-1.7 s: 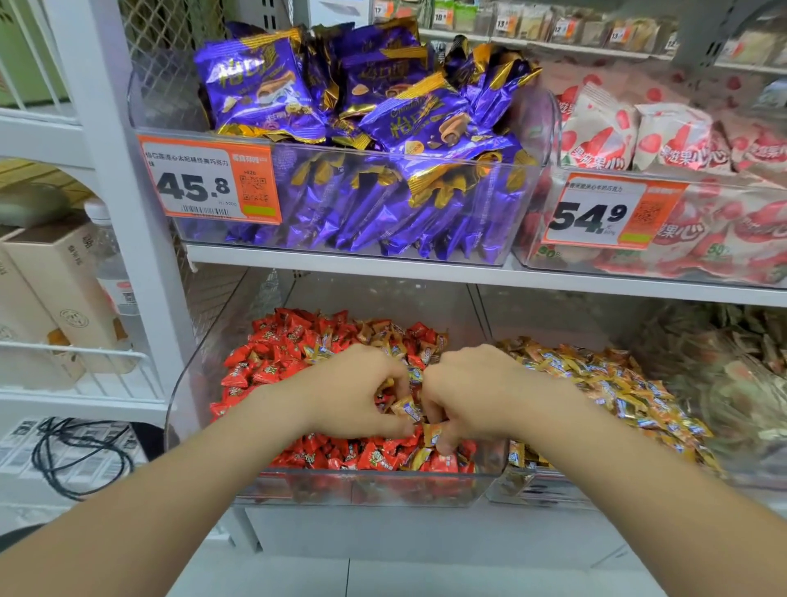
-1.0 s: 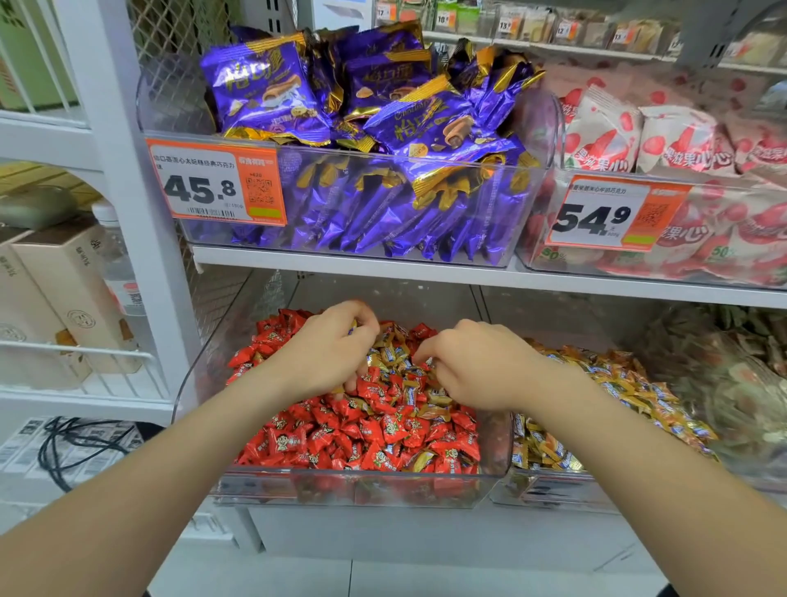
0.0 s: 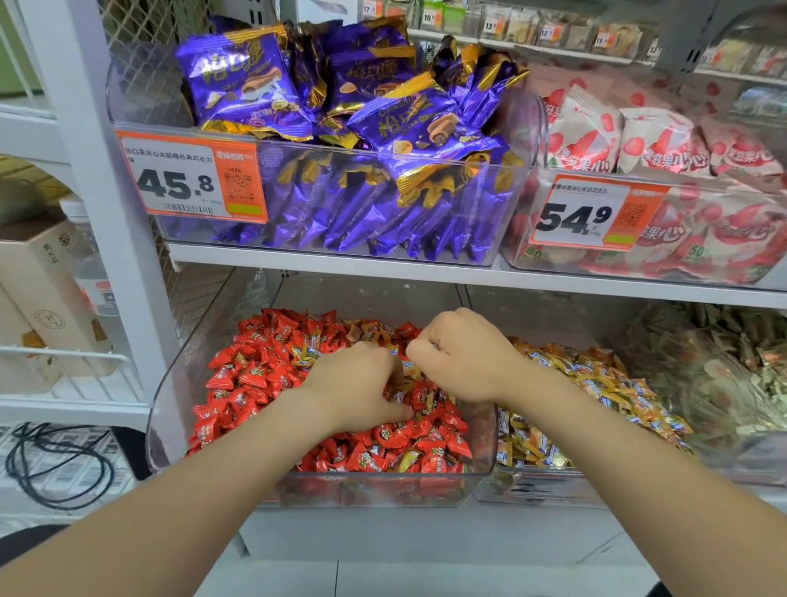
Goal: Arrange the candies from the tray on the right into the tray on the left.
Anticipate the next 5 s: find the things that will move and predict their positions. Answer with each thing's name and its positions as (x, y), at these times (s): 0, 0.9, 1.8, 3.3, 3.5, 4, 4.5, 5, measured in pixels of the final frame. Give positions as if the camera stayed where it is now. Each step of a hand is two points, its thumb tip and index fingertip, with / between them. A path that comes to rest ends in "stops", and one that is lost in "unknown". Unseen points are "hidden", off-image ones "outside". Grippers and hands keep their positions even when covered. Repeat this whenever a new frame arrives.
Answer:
bunch of gold-wrapped candies: hidden hidden hidden (375, 330) (472, 367) hidden hidden hidden
bunch of gold-wrapped candies: (415, 410) (406, 459) hidden (494, 362) (532, 361) hidden hidden hidden
left hand: (413, 407)/(395, 384) (355, 409)/(354, 399) (363, 330)/(368, 333) (370, 317)/(368, 326) (466, 357)/(467, 372) (603, 403)/(572, 356) (366, 363)/(395, 362) (323, 378)/(346, 359)
right hand: (414, 347)/(451, 359) (396, 465)/(394, 451) (403, 356)/(400, 336) (488, 332)/(479, 349) (531, 329)/(523, 351) (612, 349)/(593, 347) (467, 393)/(435, 386) (389, 410)/(369, 363)

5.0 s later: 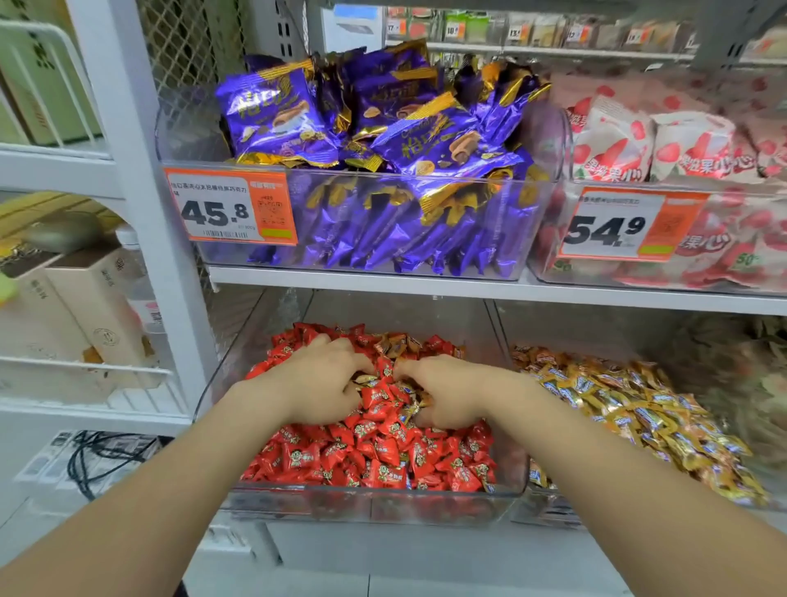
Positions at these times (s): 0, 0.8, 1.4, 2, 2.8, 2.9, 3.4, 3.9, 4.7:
bunch of gold-wrapped candies: hidden hidden hidden hidden (386, 427) (373, 426) (374, 399) (375, 374) hidden
bunch of gold-wrapped candies: hidden hidden (427, 345) (450, 371) hidden hidden hidden (453, 387) hidden
left hand: (352, 392)/(374, 373) (346, 357)/(357, 368) (358, 358)/(370, 373) (366, 354)/(338, 381) (375, 430)/(366, 425) (363, 434)/(354, 427) (404, 425)/(369, 412) (381, 343)/(385, 358) (372, 425)/(336, 416)
right hand: (418, 425)/(397, 377) (399, 376)/(397, 353) (410, 355)/(408, 363) (438, 361)/(416, 367) (432, 371)/(418, 357) (429, 368)/(430, 382) (459, 454)/(438, 425) (442, 395)/(439, 407) (406, 359)/(445, 385)

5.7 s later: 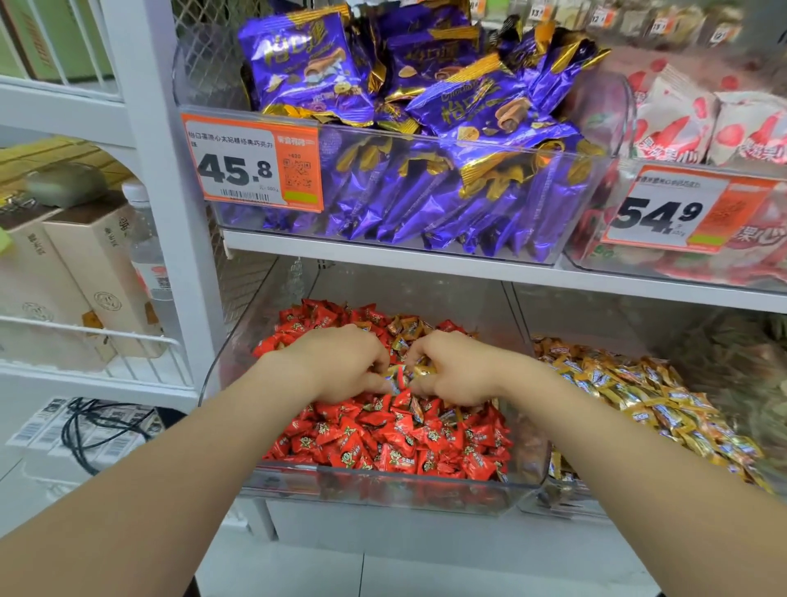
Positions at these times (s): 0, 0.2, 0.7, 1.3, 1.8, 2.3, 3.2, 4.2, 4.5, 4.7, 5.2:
bunch of gold-wrapped candies: (391, 374) (386, 371) (403, 342) (540, 358) hidden hidden hidden hidden hidden hidden hidden
bunch of gold-wrapped candies: (422, 368) (431, 356) (463, 336) (645, 369) hidden hidden hidden hidden hidden hidden hidden
bunch of gold-wrapped candies: hidden hidden hidden hidden hidden hidden hidden (473, 372) (458, 363) (449, 358) (430, 346)
left hand: (391, 391)/(372, 383) (399, 387)/(390, 366) (401, 336)/(381, 351) (541, 351)/(534, 385) (656, 423)/(620, 364) (498, 416)/(497, 414) (381, 417)/(411, 422) (367, 344)/(367, 329) (372, 341)/(362, 339) (378, 317)/(362, 330) (356, 365)/(378, 388)
right hand: (406, 385)/(407, 365) (407, 369)/(417, 371) (440, 348)/(442, 360) (619, 373)/(618, 361) (703, 383)/(679, 373) (612, 406)/(572, 398) (457, 409)/(439, 396) (462, 378)/(454, 387) (413, 368)/(400, 357) (396, 393)/(387, 367) (428, 346)/(411, 347)

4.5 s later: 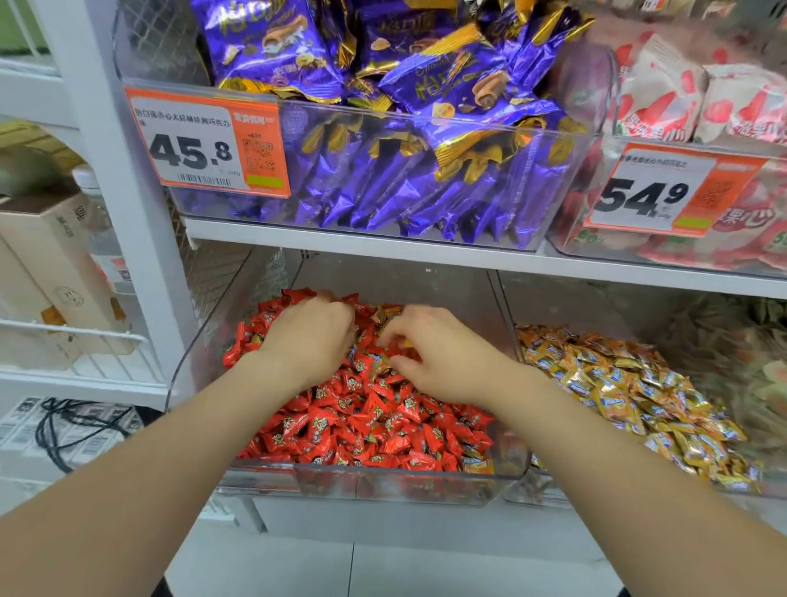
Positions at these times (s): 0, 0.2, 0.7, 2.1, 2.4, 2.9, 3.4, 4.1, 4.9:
bunch of gold-wrapped candies: (441, 354) (432, 349) (413, 337) (420, 341) (450, 329) (442, 357) (436, 383) (450, 330) (503, 338)
left hand: (353, 333)/(343, 331) (359, 307)/(343, 322) (337, 358)/(360, 380) (361, 324)/(348, 326) (362, 316)/(360, 323) (391, 311)/(393, 300) (397, 338)/(382, 319) (394, 341)/(418, 329) (480, 356)/(465, 344)
right hand: (396, 360)/(382, 348) (380, 385)/(370, 359) (411, 337)/(394, 338) (397, 361)/(410, 351) (433, 342)/(445, 360) (444, 330)/(425, 340) (425, 397)/(417, 385) (428, 338)/(435, 325) (492, 324)/(503, 346)

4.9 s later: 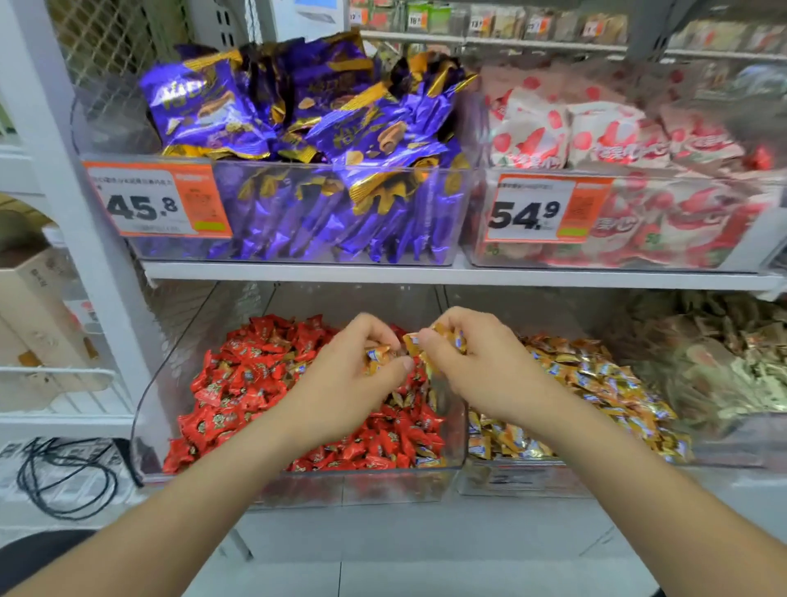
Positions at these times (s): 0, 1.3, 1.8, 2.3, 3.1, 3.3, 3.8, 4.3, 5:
handful of red-wrapped candies: hidden hidden hidden (361, 420) (361, 407) (354, 374) (355, 386) hidden hidden
left hand: (411, 360)/(397, 351) (397, 451)/(404, 414) (343, 425)/(335, 374) (341, 482)/(323, 423) (316, 451)/(339, 376) (346, 434)/(340, 368) (337, 417)/(344, 379) (346, 441)/(347, 398) (325, 354)/(328, 363)
right hand: (419, 331)/(432, 351) (415, 364)/(386, 357) (387, 467)/(349, 414) (430, 455)/(399, 421) (378, 469)/(382, 404) (354, 413)/(353, 369) (371, 403)/(374, 381) (410, 430)/(389, 395) (377, 377)/(356, 379)

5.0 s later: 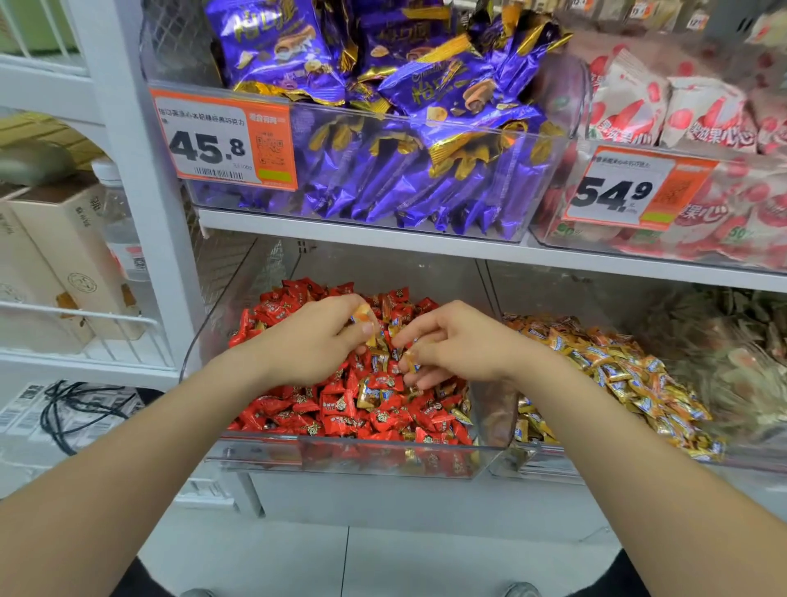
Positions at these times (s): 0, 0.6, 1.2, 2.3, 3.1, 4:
bunch of gold-wrapped candies: (364, 316) (371, 356) (379, 382) (376, 393) (369, 402) hidden
bunch of gold-wrapped candies: (411, 359) (395, 349) (403, 345) (427, 340) hidden hidden
left hand: (373, 323)/(375, 333) (368, 331)/(373, 351) (386, 388)/(372, 389) (382, 409)/(375, 379) (365, 412)/(369, 390) (390, 400)/(381, 381)
right hand: (420, 351)/(398, 351) (373, 366)/(393, 348) (384, 355)/(387, 344) (416, 320)/(397, 320) (388, 412)/(412, 392) (421, 360)/(417, 378)

